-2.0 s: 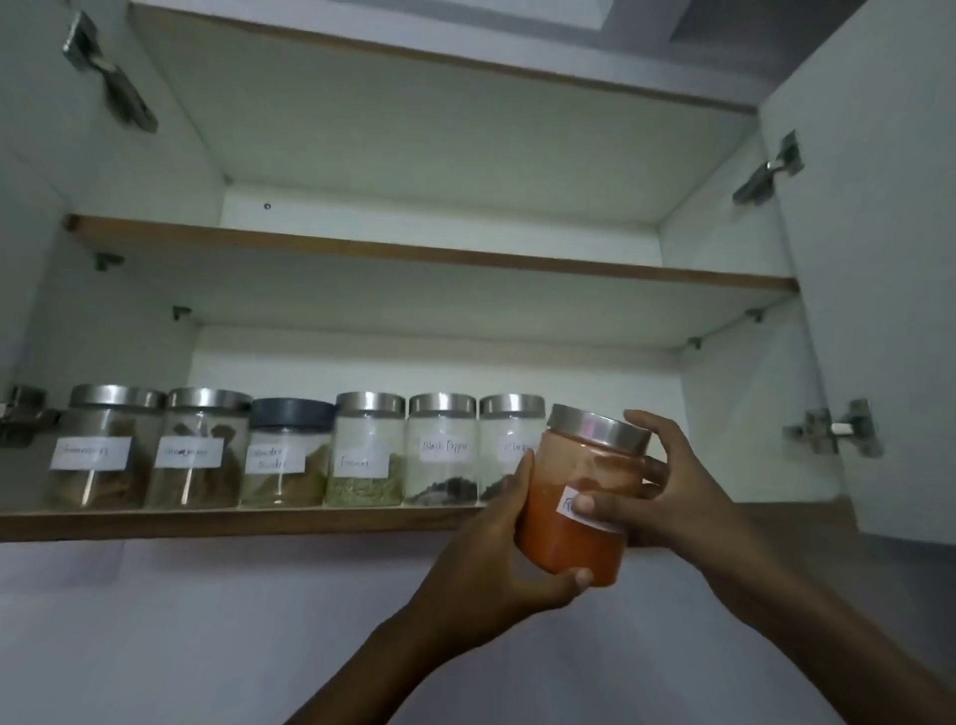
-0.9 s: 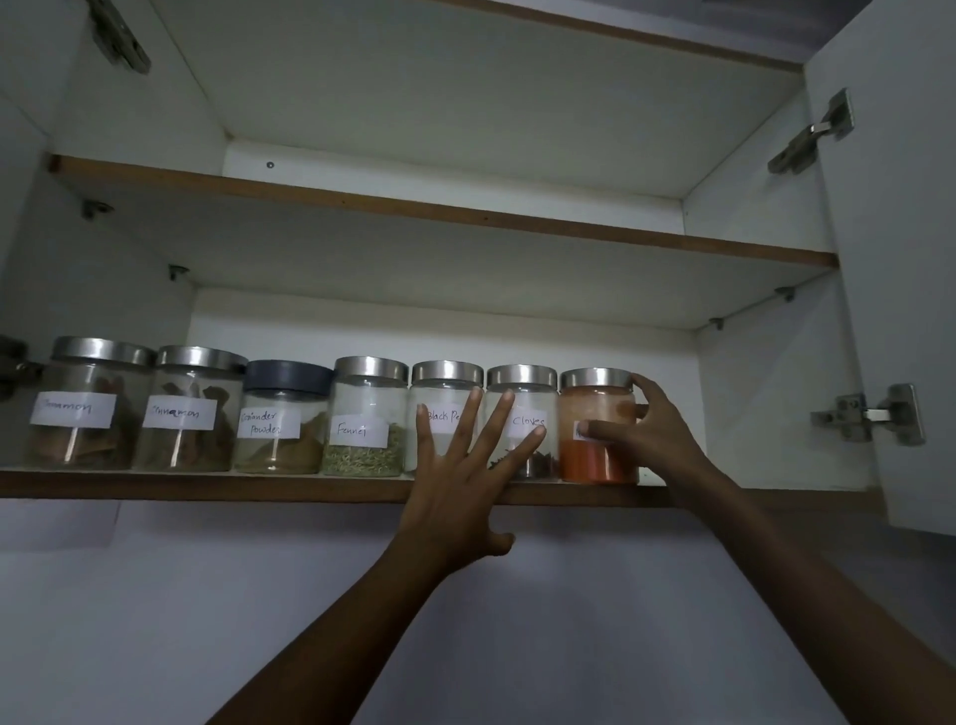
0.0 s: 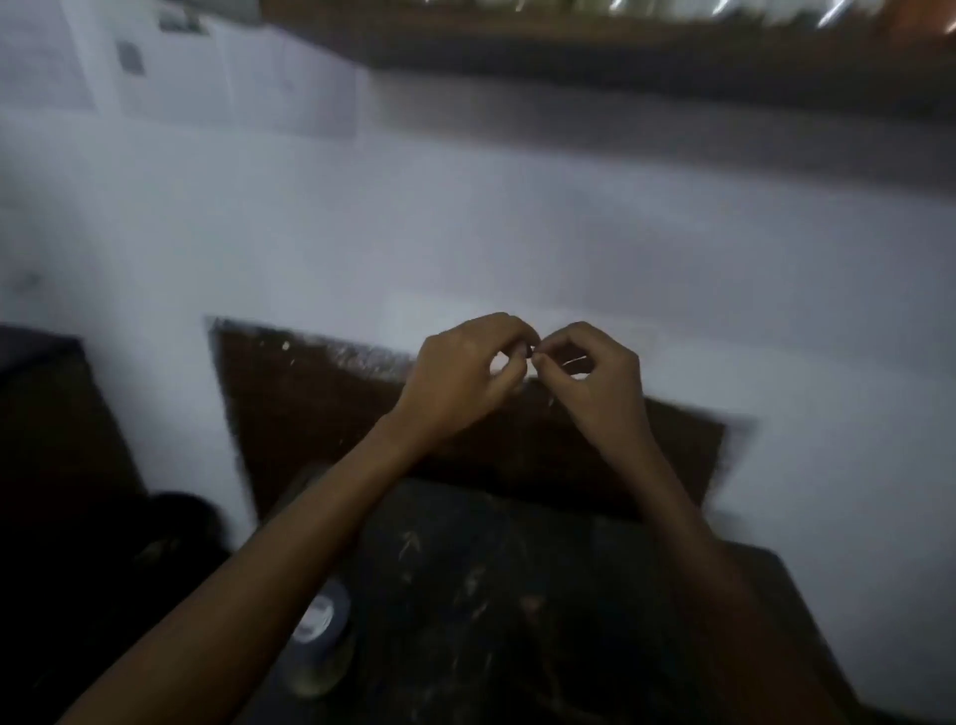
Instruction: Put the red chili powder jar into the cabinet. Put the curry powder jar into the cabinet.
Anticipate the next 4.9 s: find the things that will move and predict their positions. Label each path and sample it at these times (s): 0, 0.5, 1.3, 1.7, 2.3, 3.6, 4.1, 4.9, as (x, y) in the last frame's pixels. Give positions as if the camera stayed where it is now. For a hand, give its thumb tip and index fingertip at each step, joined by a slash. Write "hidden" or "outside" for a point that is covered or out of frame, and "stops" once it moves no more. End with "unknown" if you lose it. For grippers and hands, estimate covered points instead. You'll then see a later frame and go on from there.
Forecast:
garam masala (curry powder) jar with gray lid: (318, 640) (296, 642) (407, 654) (490, 665) (555, 646) (568, 637) (567, 640) (687, 411)
left hand: (522, 347)/(535, 347) (305, 652)/(319, 562) (412, 619)/(421, 591) (488, 612)/(485, 614) (547, 612)/(515, 576) (529, 585)/(566, 614) (511, 587)/(571, 617) (628, 354)/(684, 380)
right hand: (534, 357)/(533, 358) (352, 640)/(346, 601) (459, 697)/(468, 622) (519, 713)/(531, 638) (541, 708)/(593, 635) (556, 706)/(599, 640) outside/(602, 644) (621, 480)/(727, 426)

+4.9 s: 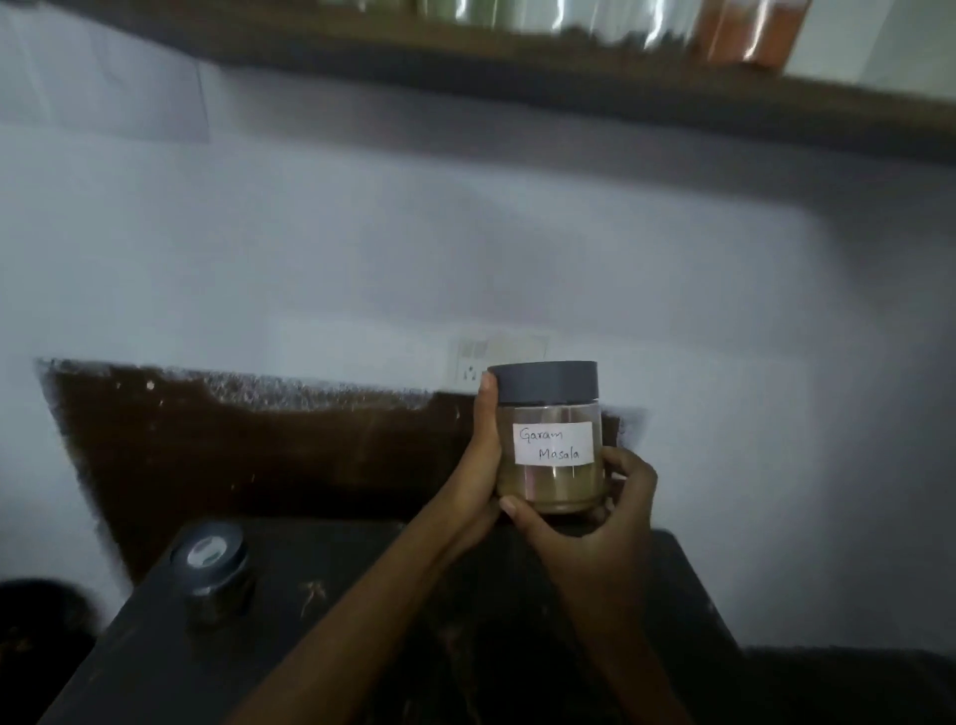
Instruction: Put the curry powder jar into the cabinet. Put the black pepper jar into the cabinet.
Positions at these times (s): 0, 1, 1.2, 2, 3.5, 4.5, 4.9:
garam masala (curry powder) jar with gray lid: (548, 438) outside outside (858, 17) stops
black pepper jar with gray lid: (214, 573) hidden hidden hidden (211, 577) (480, 627) (519, 657)
left hand: (495, 383)/(555, 401) (702, 118)/outside (695, 127)/(714, 7) (671, 147)/(691, 45) (205, 585)/(191, 576) (441, 657)/(436, 555) outside/(467, 573)
right hand: (498, 514)/(591, 444) (863, 44)/outside (839, 56)/(910, 29) (778, 114)/(907, 71) (257, 633)/(260, 583) outside/(517, 573) outside/(560, 603)

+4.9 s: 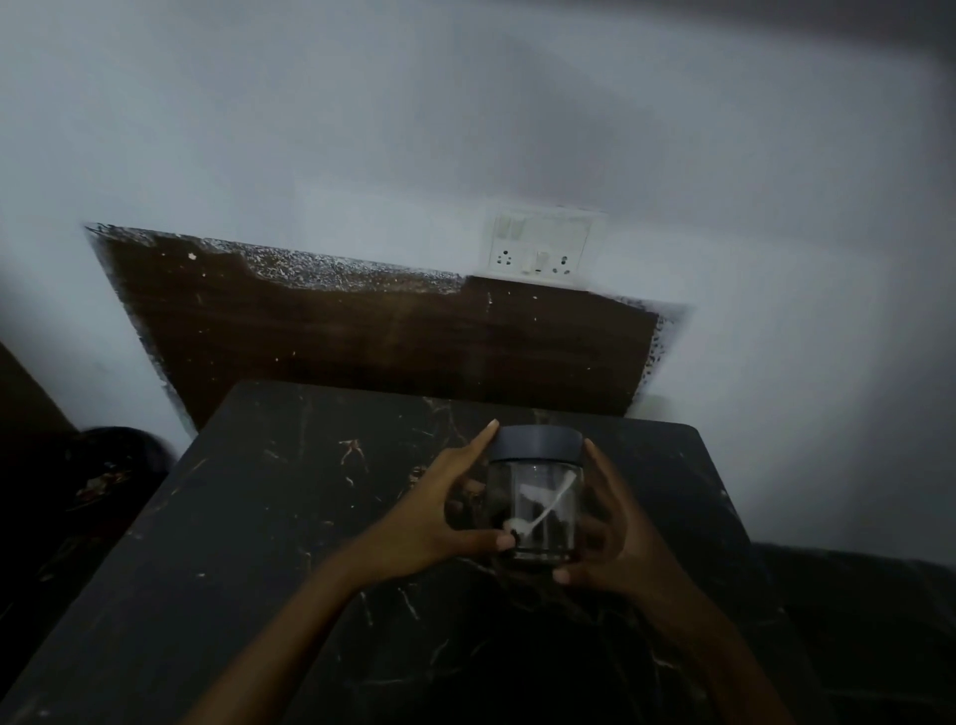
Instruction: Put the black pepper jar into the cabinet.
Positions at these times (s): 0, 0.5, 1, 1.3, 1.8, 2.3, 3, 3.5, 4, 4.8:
black pepper jar with gray lid: (535, 493) (527, 487) (521, 490) (523, 489) (518, 479) (530, 449) outside outside outside outside
left hand: (513, 539)/(491, 418) (537, 518)/(494, 414) (519, 474)/(511, 450) (507, 462)/(511, 457) (488, 448)/(519, 457) (495, 413)/(540, 429) outside outside outside outside
right hand: (554, 581)/(578, 450) (525, 585)/(579, 423) (518, 583)/(565, 420) (522, 577)/(560, 419) (517, 576)/(561, 416) (525, 544)/(571, 376) (833, 123)/outside outside outside outside

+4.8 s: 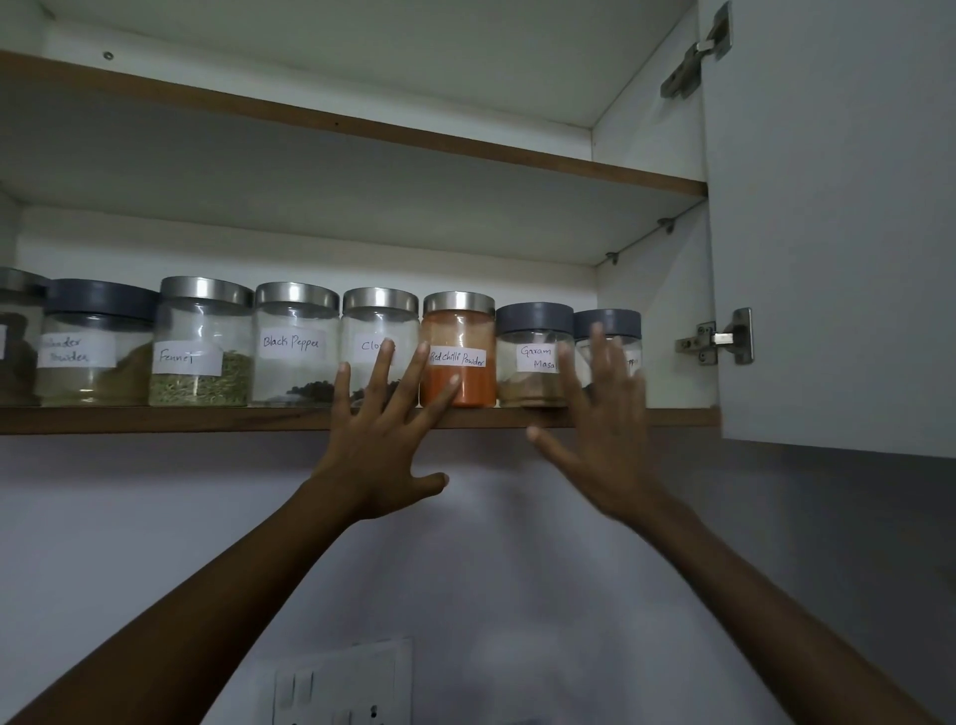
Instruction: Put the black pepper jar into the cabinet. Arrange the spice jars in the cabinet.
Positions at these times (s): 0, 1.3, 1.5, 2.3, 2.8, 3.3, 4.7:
cinnamon jar with silver lid: (18, 338) (18, 338) (18, 338) outside outside (40, 355) (27, 362)
left hand: (453, 472)/(452, 364) outside/(17, 340) outside outside outside outside outside/(8, 284)
right hand: (524, 426)/(565, 334) (137, 408)/(193, 334) (6, 414)/(90, 336) outside outside/(27, 286) (14, 301)/(61, 298) (77, 355)/(79, 309)

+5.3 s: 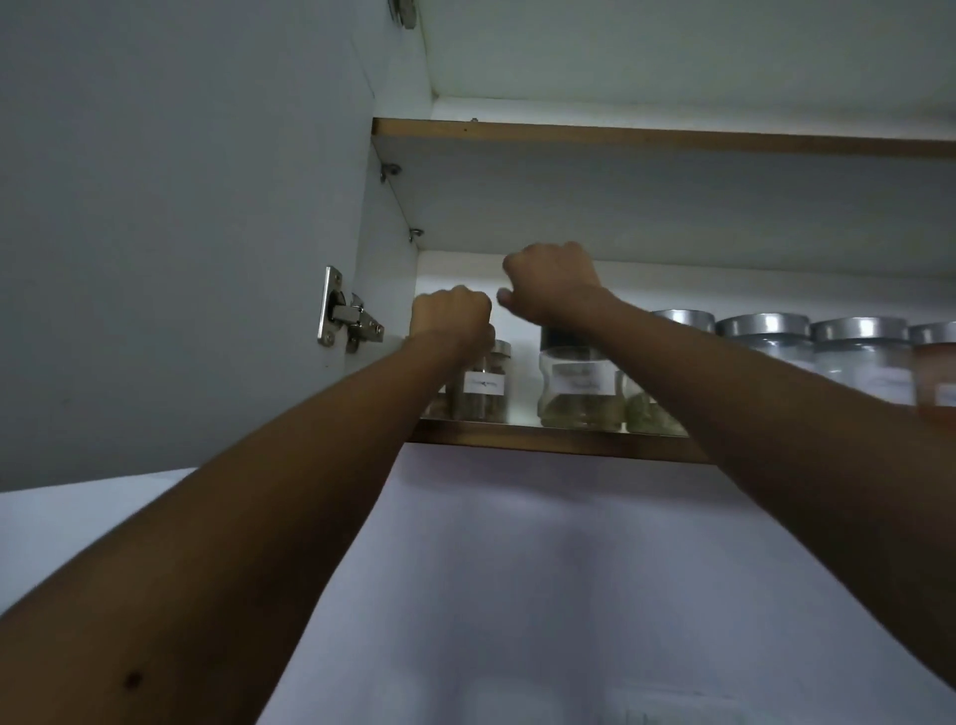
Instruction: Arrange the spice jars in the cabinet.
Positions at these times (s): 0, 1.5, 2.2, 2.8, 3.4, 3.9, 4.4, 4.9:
coriander powder jar with gray lid: (581, 380) (565, 383) (550, 389) (551, 390) (555, 392) (602, 391) stops
fennel jar with silver lid: (669, 377) (636, 384) (606, 392) (605, 392) (603, 392) (657, 386) stops
black pepper jar with silver lid: (766, 344) (766, 344) (766, 344) (766, 344) (766, 344) (766, 344) (766, 344) (771, 379)
cloves jar with silver lid: (865, 363) (865, 363) (865, 363) (865, 363) (865, 363) (865, 363) (865, 363) (862, 384)
left hand: (478, 315)/(467, 318) (554, 370)/(560, 333) (527, 366)/(538, 347) (530, 367)/(545, 337) (527, 369)/(555, 325) (578, 348)/(564, 332) (764, 276)/(756, 253) (777, 367)/(772, 305)
right hand: (499, 278)/(517, 274) (644, 386)/(636, 340) (615, 390)/(596, 342) (609, 410)/(598, 350) (604, 410)/(595, 342) (585, 340)/(596, 335) (787, 245)/(778, 266) (860, 372)/(861, 337)

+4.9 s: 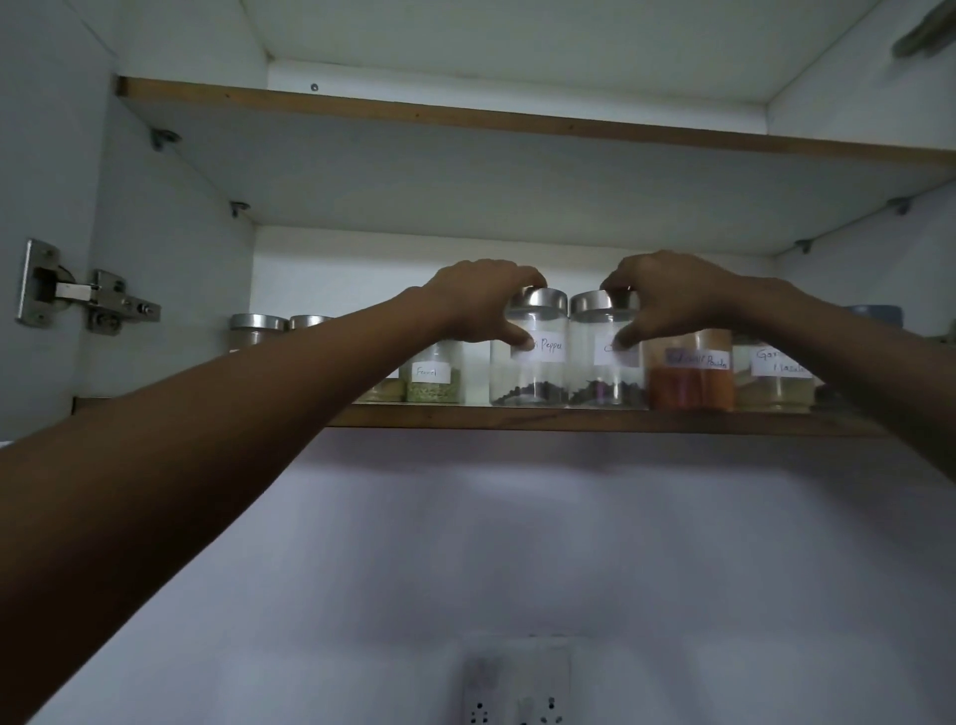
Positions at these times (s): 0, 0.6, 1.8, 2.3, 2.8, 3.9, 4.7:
red chili powder jar with silver lid: (690, 362) (690, 362) (690, 362) (690, 362) (690, 362) (690, 362) (671, 358)
garam masala (curry powder) jar with gray lid: (774, 369) (774, 369) (774, 369) (774, 369) (774, 369) (774, 369) (755, 363)
black pepper jar with silver lid: (530, 348) (503, 356) (490, 365) (492, 368) (493, 368) (677, 390) (677, 390)
cloves jar with silver lid: (606, 350) (566, 359) (541, 368) (539, 369) (539, 368) (697, 372) (697, 372)
left hand: (534, 337)/(539, 279) (503, 351)/(509, 304) (469, 336)/(490, 306) (472, 359)/(486, 311) (488, 360)/(508, 320) (738, 267)/(716, 265) (683, 308)/(685, 288)
right hand: (606, 339)/(615, 307) (575, 369)/(573, 320) (548, 373)/(537, 326) (561, 382)/(538, 321) (553, 364)/(552, 339) (762, 217)/(792, 245) (768, 323)/(762, 320)

